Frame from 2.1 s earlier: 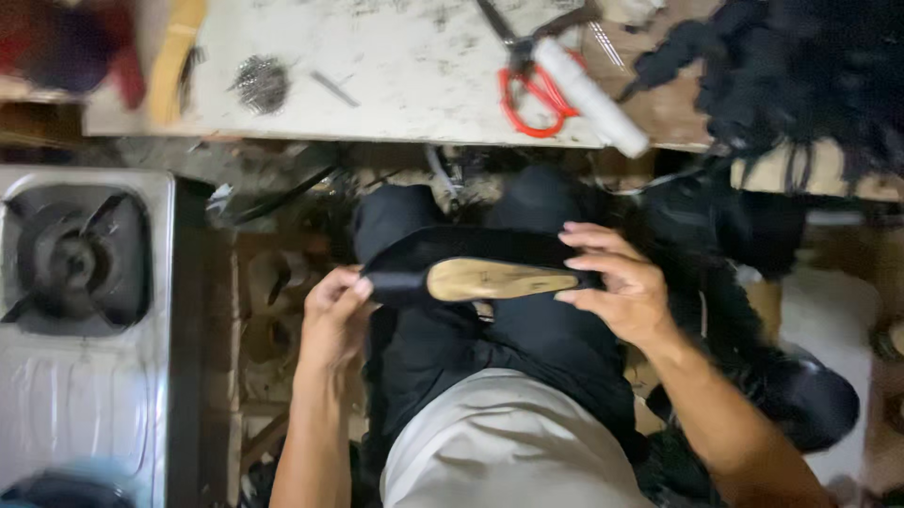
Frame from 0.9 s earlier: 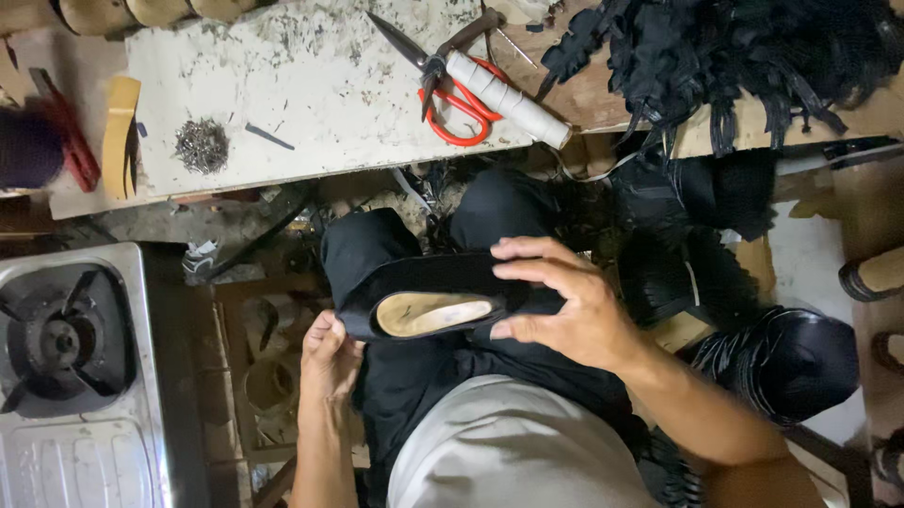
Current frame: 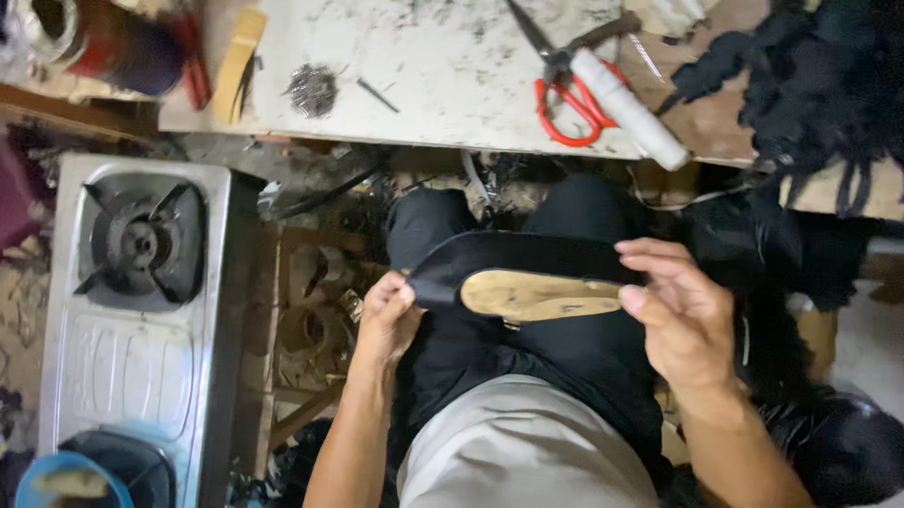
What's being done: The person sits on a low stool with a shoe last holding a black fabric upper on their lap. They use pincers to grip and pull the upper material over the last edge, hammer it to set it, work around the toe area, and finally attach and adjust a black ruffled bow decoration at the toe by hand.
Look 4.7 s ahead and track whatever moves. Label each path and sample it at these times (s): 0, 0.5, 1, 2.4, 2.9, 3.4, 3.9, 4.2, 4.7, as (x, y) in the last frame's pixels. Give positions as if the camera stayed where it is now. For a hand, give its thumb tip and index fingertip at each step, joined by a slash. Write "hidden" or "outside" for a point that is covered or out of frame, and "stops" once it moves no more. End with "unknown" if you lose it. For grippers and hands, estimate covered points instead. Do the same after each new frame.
wooden shoe last with black fabric upper: (520, 282) (550, 247) (544, 258) (517, 303) (525, 300) (548, 313) (547, 306) (536, 307) (526, 300)
metal pincers with white-wrapped handles: (678, 14) (678, 14) (678, 14) outside (656, 187) (612, 318) (603, 297) (580, 297) (572, 297)
left hand: (409, 284)/(408, 285) (447, 272)/(447, 271) (485, 304)/(460, 270) (505, 264)/(509, 248) (522, 261)/(530, 236) (552, 293)/(566, 256) (559, 279)/(567, 237) (547, 271)/(562, 232) (541, 244)/(549, 237)
right hand: (630, 299)/(632, 265) (572, 303)/(581, 296) (538, 295)/(556, 267) outside (674, 223)/(679, 224) (616, 322)/(608, 328) (598, 303)/(615, 311) (579, 296)/(591, 294) (569, 301)/(589, 305)

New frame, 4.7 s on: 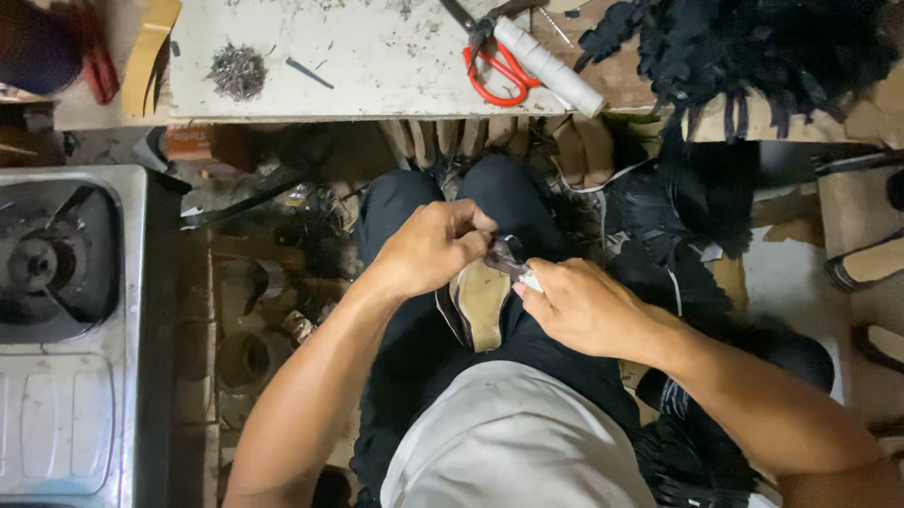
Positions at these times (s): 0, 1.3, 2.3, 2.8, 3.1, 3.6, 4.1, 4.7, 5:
wooden shoe last with black fabric upper: (479, 295) (450, 279) (432, 250) (438, 268) (428, 306) (481, 351) (485, 359) (476, 343) (457, 203)
metal pincers with white-wrapped handles: (523, 274) (532, 324) (499, 343) (499, 343) (499, 343) (499, 343) (499, 343) (499, 343) (515, 347)
left hand: (486, 240)/(491, 233) (433, 251)/(430, 208) (389, 251)/(403, 229) (403, 264)/(403, 236) (390, 301)/(400, 257) (427, 328)/(427, 315) (432, 322)/(442, 310) (438, 328)/(486, 294) (457, 252)/(434, 211)
right hand: (519, 289)/(536, 291) (534, 340)/(552, 335) (478, 291)/(491, 245) (493, 321)/(498, 285) (504, 324)/(495, 277) (529, 305)/(534, 298) (528, 306)/(533, 306) (537, 303)/(525, 288) (555, 380)/(561, 350)

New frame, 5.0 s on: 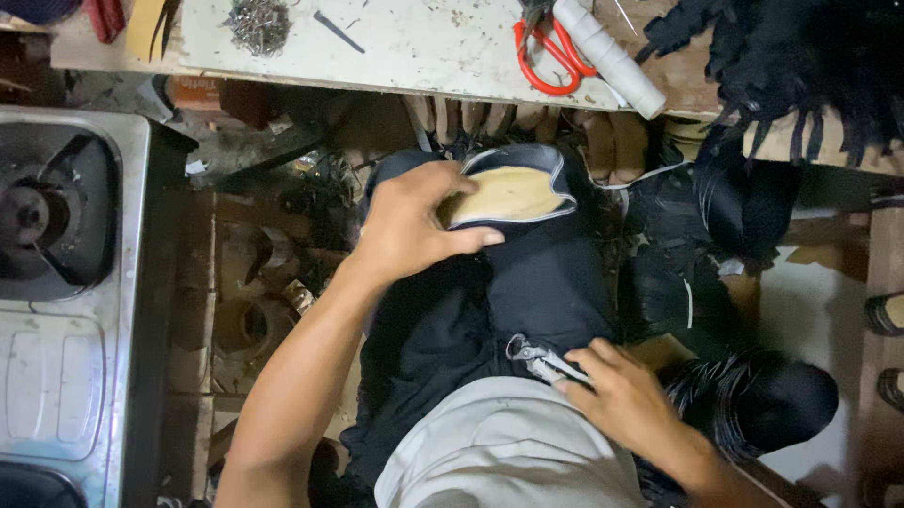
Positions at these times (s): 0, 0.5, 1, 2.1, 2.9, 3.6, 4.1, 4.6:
wooden shoe last with black fabric upper: (487, 193) (491, 234) (491, 238) (497, 244) (486, 235) (494, 170) (465, 179) (472, 182)
metal pincers with white-wrapped handles: (544, 363) (555, 375) (648, 314) (591, 243) (592, 251) (539, 298) (428, 286) (405, 261)
left hand: (482, 246)/(461, 198) (525, 265)/(514, 219) (524, 267)/(508, 236) (527, 271)/(517, 238) (519, 264)/(508, 230) (433, 198)/(410, 159) (412, 240)/(403, 209) (409, 230)/(404, 201)
right hand: (563, 383)/(572, 354) (551, 408)/(555, 358) (602, 332)/(598, 290) (564, 277)/(573, 268) (550, 256)/(547, 258) (505, 300)/(492, 271) (461, 266)/(452, 254) (444, 247)/(452, 231)

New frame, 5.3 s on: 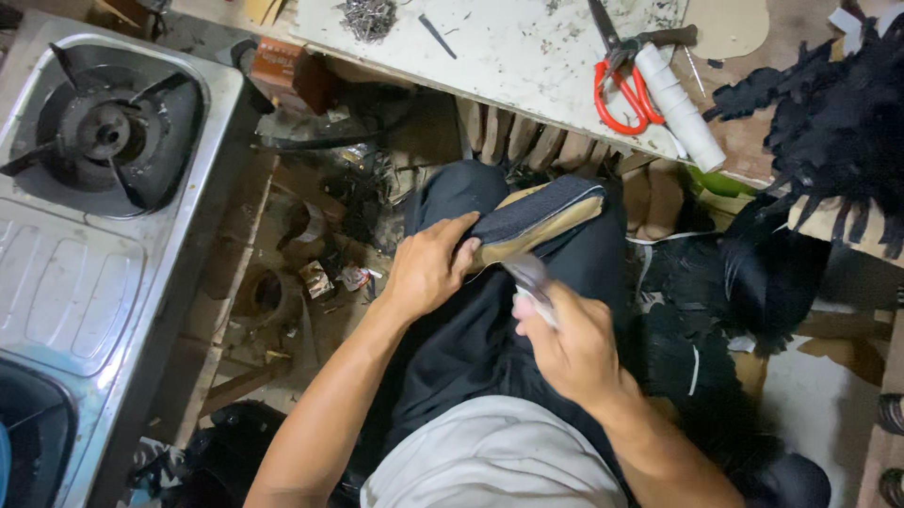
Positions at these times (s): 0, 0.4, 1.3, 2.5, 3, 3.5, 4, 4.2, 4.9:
wooden shoe last with black fabric upper: (530, 223) (519, 222) (552, 323) (564, 334) (566, 337) (563, 330) (568, 335) (565, 339) (564, 345)
metal pincers with white-wrapped handles: (534, 296) (555, 291) (612, 314) (616, 322) (625, 336) (618, 319) (619, 317) (633, 318) (622, 322)
left hand: (475, 244)/(475, 216) (471, 262)/(467, 211) (574, 307)/(564, 241) (578, 317)/(577, 256) (585, 311)/(583, 261) (585, 293)/(583, 251) (584, 293)/(588, 253) (585, 306)/(583, 264) (586, 307)/(588, 270)
right hand: (527, 300)/(528, 285) (548, 302)/(546, 300) (624, 335)/(606, 294) (654, 350)/(617, 294) (630, 355)/(613, 312) (637, 345)/(614, 288) (641, 341)/(619, 283) (633, 339)/(618, 287) (643, 342)/(636, 315)

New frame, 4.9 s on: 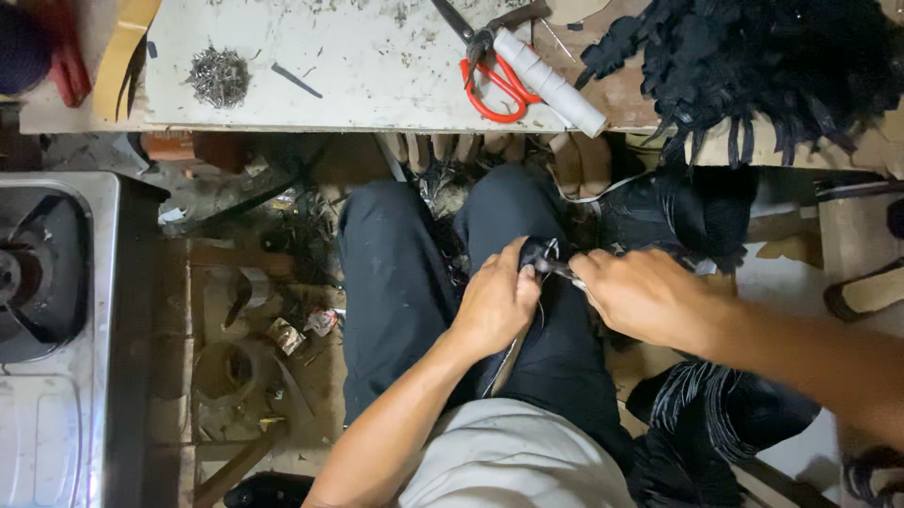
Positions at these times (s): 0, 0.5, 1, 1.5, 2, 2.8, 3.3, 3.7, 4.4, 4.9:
wooden shoe last with black fabric upper: (518, 315) (518, 315) (505, 315) (501, 318) (491, 316) (491, 323) (474, 330) (446, 321) (471, 306) (476, 318)
metal pincers with white-wrapped handles: (569, 275) (572, 280) (553, 286) (549, 294) (518, 303) (533, 319) (497, 332) (509, 384) stops
hammer with white-wrapped handle: (540, 73) (540, 73) (540, 73) (540, 73) (540, 73) (540, 73) (540, 73) (535, 63) (527, 44) (614, 275)
left hand: (527, 273)/(521, 237) (527, 273)/(521, 242) (514, 269)/(511, 243) (509, 273)/(505, 244) (490, 277)/(494, 250) (493, 290)/(495, 250) (456, 300)/(458, 266) (409, 281)/(427, 259) (431, 212)/(478, 219) (436, 221)/(490, 232)
right hand: (592, 288)/(581, 265) (581, 296)/(572, 272) (558, 306)/(547, 275) (547, 310)/(540, 282) (524, 326)/(526, 271) (536, 328)/(531, 293) (501, 348)/(500, 295) (499, 394)/(499, 337) (548, 88)/(563, 62) (549, 292)/(541, 284)

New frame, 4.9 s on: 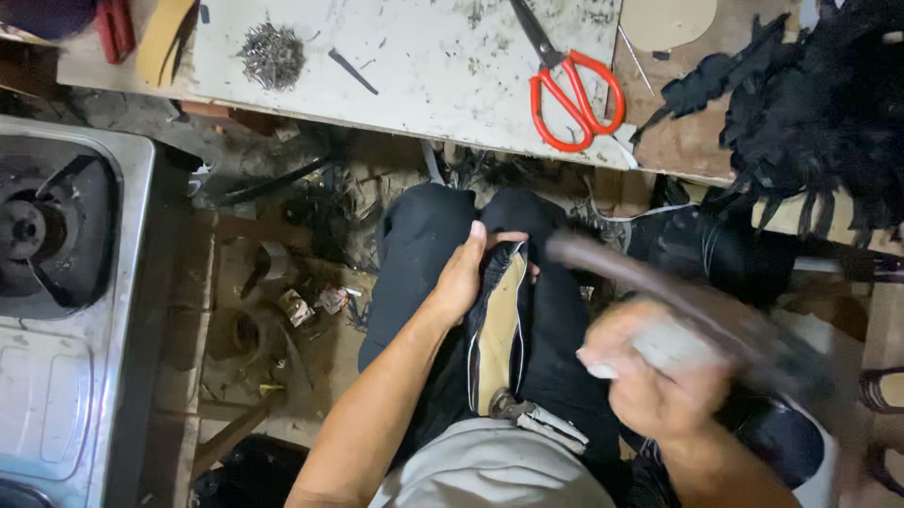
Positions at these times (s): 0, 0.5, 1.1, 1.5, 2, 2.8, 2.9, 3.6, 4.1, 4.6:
wooden shoe last with black fabric upper: (499, 327) (496, 324) (499, 316) (496, 315) (499, 314) (498, 308) (496, 304) (469, 281) (495, 306) (505, 306)
metal pincers with white-wrapped handles: (540, 421) (540, 421) (540, 421) (540, 421) (540, 421) (540, 421) (540, 421) (510, 365) (541, 362) (555, 350)
hammer with white-wrapped handle: (678, 339) (560, 302) (612, 385) (552, 298) (607, 289) (663, 94) (660, 62) (649, 61) stops
left hand: (474, 223)/(526, 241) (474, 212)/(524, 230) (465, 200)/(528, 220) (467, 198)/(527, 218) (471, 196)/(529, 212) (499, 219)/(517, 205) (496, 226)/(508, 205) (444, 197)/(472, 174) (466, 254)/(492, 230) (498, 252)/(516, 242)
right hand: (589, 327)/(580, 314) (539, 326)/(546, 297) (559, 364)/(557, 339) (536, 322)/(540, 306) (572, 307)/(573, 272) (645, 120)/(675, 87) (647, 91)/(673, 48) (537, 346)/(532, 324) (546, 358)/(526, 339) (553, 336)/(559, 350)

